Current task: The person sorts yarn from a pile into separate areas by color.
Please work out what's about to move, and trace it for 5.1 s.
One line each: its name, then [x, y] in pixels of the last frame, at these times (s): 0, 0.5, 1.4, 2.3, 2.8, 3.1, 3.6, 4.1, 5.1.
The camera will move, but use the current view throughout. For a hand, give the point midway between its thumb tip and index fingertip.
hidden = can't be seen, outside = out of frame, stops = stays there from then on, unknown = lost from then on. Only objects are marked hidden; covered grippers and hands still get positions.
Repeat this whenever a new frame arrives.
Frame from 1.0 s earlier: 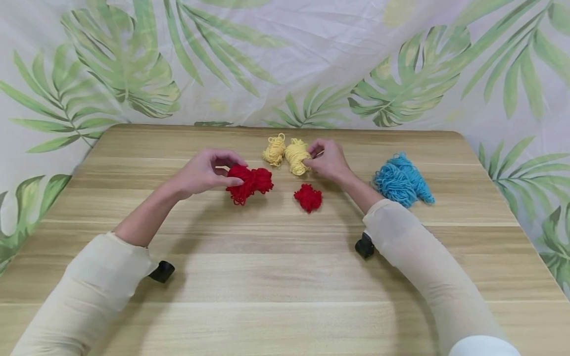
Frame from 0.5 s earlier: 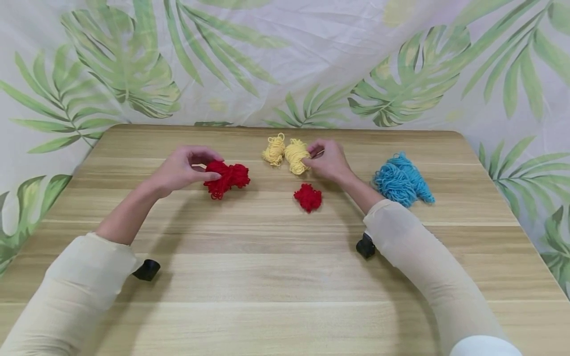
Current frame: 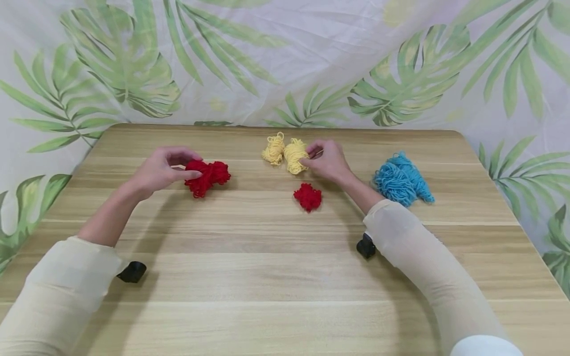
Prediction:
large red yarn bundle: [207, 177] [191, 180] [175, 187] stops
left hand: [192, 168] [177, 171] [160, 178] [161, 184] [161, 183] [160, 182] [159, 184] [161, 187] [162, 188]
right hand: [293, 159] [292, 159] [293, 159] [292, 159] [296, 160] [296, 167] [294, 187] [294, 196] [294, 196]

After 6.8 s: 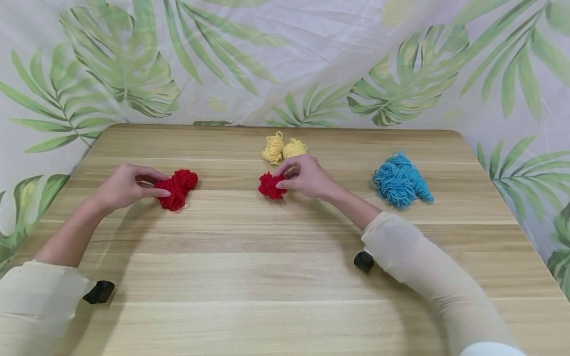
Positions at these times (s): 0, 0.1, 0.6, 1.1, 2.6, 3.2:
small red yarn ball: [273, 186] [270, 186] [259, 186] [252, 185] [221, 191] [207, 192]
right hand: [266, 182] [264, 183] [254, 183] [248, 183] [216, 186] [200, 188]

